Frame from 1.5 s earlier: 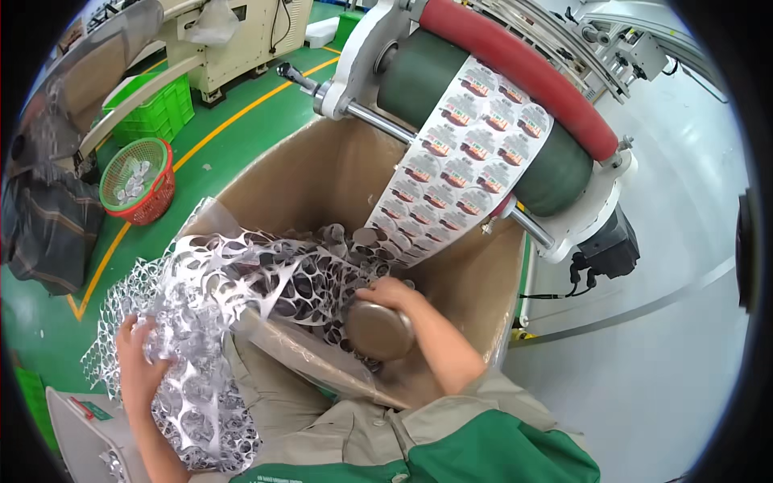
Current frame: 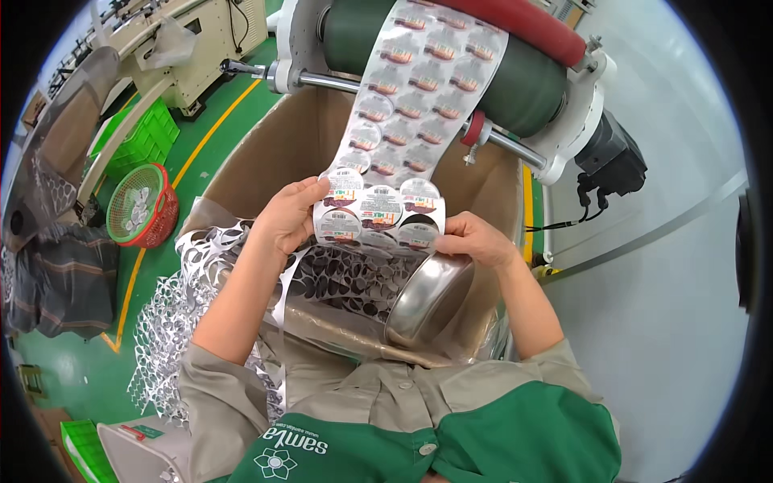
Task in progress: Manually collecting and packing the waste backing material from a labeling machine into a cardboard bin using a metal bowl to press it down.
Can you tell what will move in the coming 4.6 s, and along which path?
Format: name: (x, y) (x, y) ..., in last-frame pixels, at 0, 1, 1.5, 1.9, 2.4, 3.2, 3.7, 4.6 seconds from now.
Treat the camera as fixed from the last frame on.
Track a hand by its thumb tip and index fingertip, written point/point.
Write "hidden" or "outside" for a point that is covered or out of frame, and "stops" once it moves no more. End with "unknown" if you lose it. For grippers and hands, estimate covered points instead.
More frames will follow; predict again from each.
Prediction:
round stainless steel bowl: (429, 298) (426, 297) (426, 300) (424, 292) (427, 287) (434, 283) (433, 297) (441, 290)
printed foil label strip: (399, 145) (402, 149) (399, 145) (405, 137) (405, 130) (408, 139) (410, 148) (409, 141)
left hand: (325, 179)/(339, 181) (321, 195)/(337, 190) (324, 199)/(341, 191) (327, 208)/(346, 199) (318, 183)/(310, 170) (345, 186)/(353, 192) (344, 211)/(353, 217) (352, 209)/(365, 209)
right hand: (433, 240)/(431, 253) (431, 235)/(443, 256) (427, 243)/(434, 259) (432, 230)/(422, 240) (420, 238)/(422, 233) (436, 213)/(430, 226) (439, 231)/(430, 244) (449, 219)/(438, 228)

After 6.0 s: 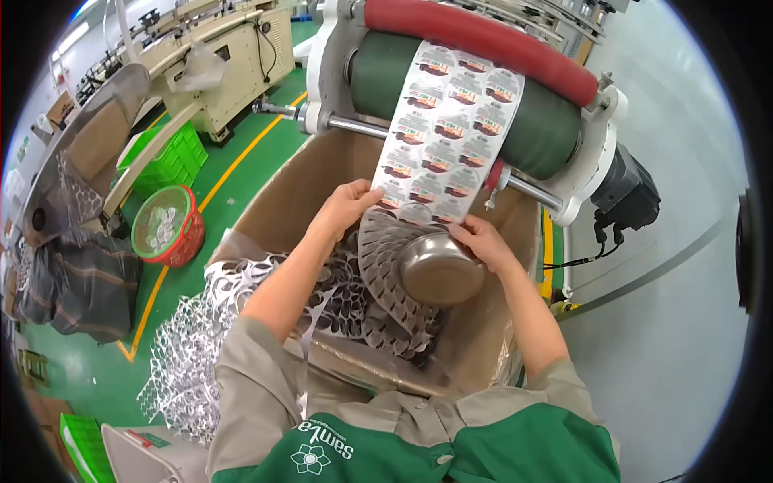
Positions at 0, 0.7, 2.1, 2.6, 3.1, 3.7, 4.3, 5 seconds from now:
round stainless steel bowl: (441, 269) (451, 317) (396, 277) (370, 278) (353, 278) (388, 304) (355, 287) (396, 316)
printed foil label strip: (441, 151) (437, 165) (440, 187) stops
perforated silver waste web: (211, 344) (211, 344) (260, 340) (286, 327) (277, 319) (254, 314) (229, 354) (289, 324)
left hand: (382, 192)/(384, 190) (371, 226)/(379, 227) (272, 299)/(291, 288) (259, 335)/(278, 327) (245, 317)/(273, 302) (171, 309)/(167, 291) (88, 366)/(76, 343) (378, 355)/(357, 323)
right hand: (453, 226)/(453, 236) (461, 263)/(457, 275) (400, 264)/(401, 249) (392, 284)/(392, 276) (366, 264)/(372, 261) (384, 286)/(393, 272) (366, 281)/(373, 270) (407, 302)/(416, 290)

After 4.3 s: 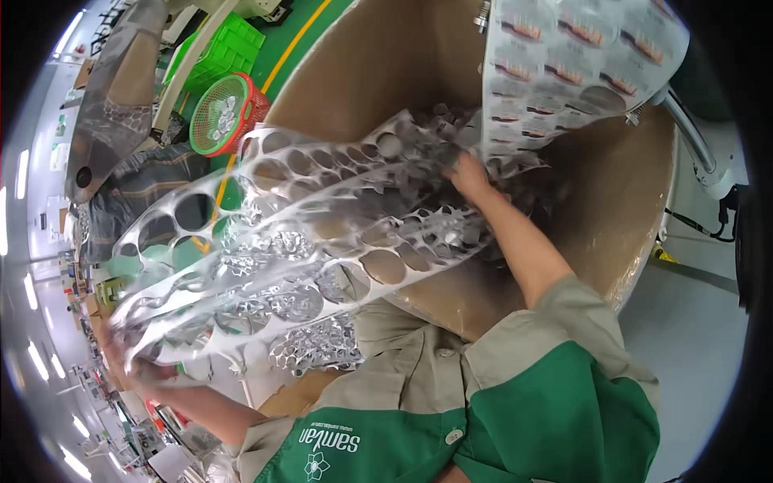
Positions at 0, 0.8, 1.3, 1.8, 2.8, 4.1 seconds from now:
round stainless steel bowl: (435, 173) (481, 209) (466, 211) (438, 164) hidden (421, 127)
perforated silver waste web: (284, 254) (339, 240) (315, 229) (320, 261) (316, 228) (318, 243)
left hand: (127, 328)/(115, 307) (441, 294)/(424, 239) (249, 245)/(258, 238) (213, 322)/(223, 321) (322, 226)/(290, 144) (287, 275)/(282, 252)
right hand: (448, 168)/(458, 154) (496, 195)/(508, 183) (465, 180)/(481, 159) (440, 152)/(449, 131) (465, 187)/(468, 169) (471, 103)/(463, 102)

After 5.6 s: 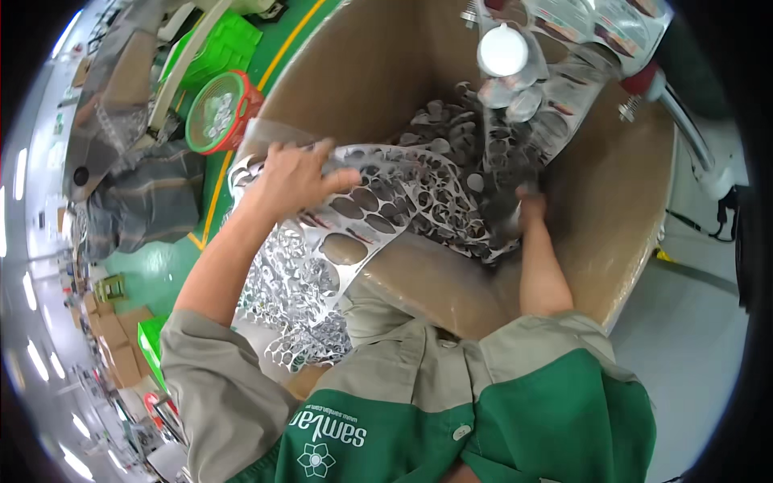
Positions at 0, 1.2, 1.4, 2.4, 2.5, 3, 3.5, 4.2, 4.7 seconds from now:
round stainless steel bowl: (505, 215) (441, 190) (401, 108) (468, 217) (473, 226) (454, 210) (425, 185) (420, 124) (453, 147)
perforated silver waste web: (320, 235) (324, 271) (305, 217) (299, 193) (290, 209) (262, 249) (247, 271) (312, 250) (300, 227)
left hand: (355, 179)/(327, 147) (230, 308)/(242, 268) (234, 178)/(240, 162) (231, 148)/(238, 140) (239, 136)/(246, 127) (114, 220)/(131, 185) (70, 320)/(68, 309) (326, 240)/(309, 172) (287, 182)/(306, 150)
right hand: (514, 191)/(525, 191) (445, 168)/(460, 153) (422, 120)/(427, 104) (493, 202)/(504, 192) (475, 205)/(480, 193) (453, 176)/(464, 169) (436, 157)/(448, 146) (500, 117)/(487, 103) (461, 145)/(467, 132)

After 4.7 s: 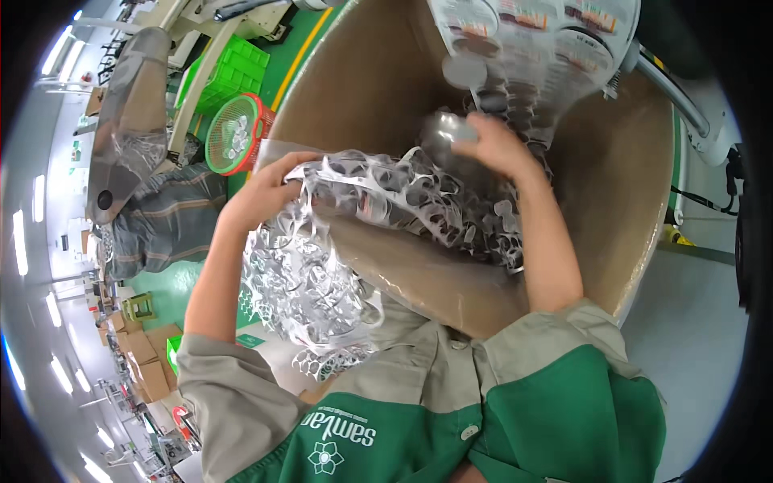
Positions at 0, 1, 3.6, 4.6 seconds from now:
perforated silver waste web: (314, 235) (315, 214) (316, 250) (314, 238)
left hand: (299, 195)/(315, 164) (242, 190)/(263, 164) (263, 326)/(252, 314) (252, 183)/(253, 159)
right hand: (463, 149)/(470, 135) (521, 186)/(530, 182) (515, 175)/(520, 171) (466, 193)/(476, 175)

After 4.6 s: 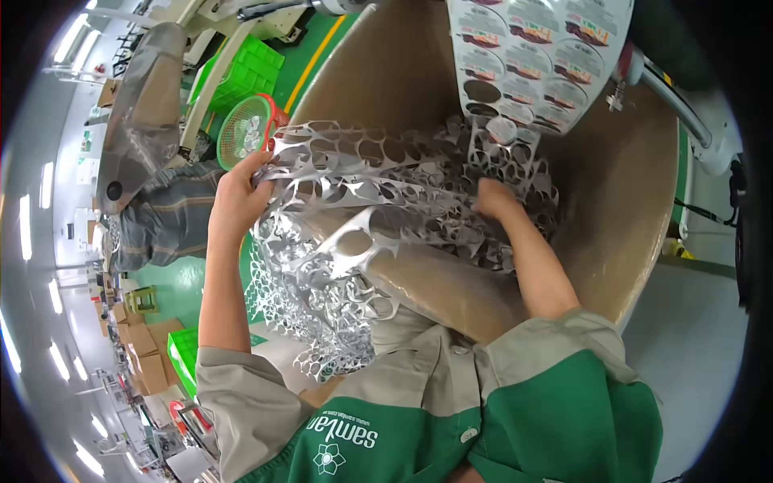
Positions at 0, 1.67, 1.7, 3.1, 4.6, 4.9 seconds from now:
round stainless steel bowl: hidden (485, 198) (484, 201) (465, 166) (419, 101) (487, 219)
perforated silver waste web: (326, 235) (328, 218) (325, 218) (356, 257) (246, 224) (260, 241)
left hand: (268, 177)/(270, 155) (268, 169)/(273, 151) (268, 168)/(272, 151) (288, 290)/(297, 267) (157, 167)/(158, 137) (144, 274)/(126, 240)
right hand: (475, 200)/(485, 183) (495, 192)/(505, 176) (495, 196)/(504, 183) (472, 172)/(478, 157) (526, 96)/(499, 65) (479, 189)/(489, 186)

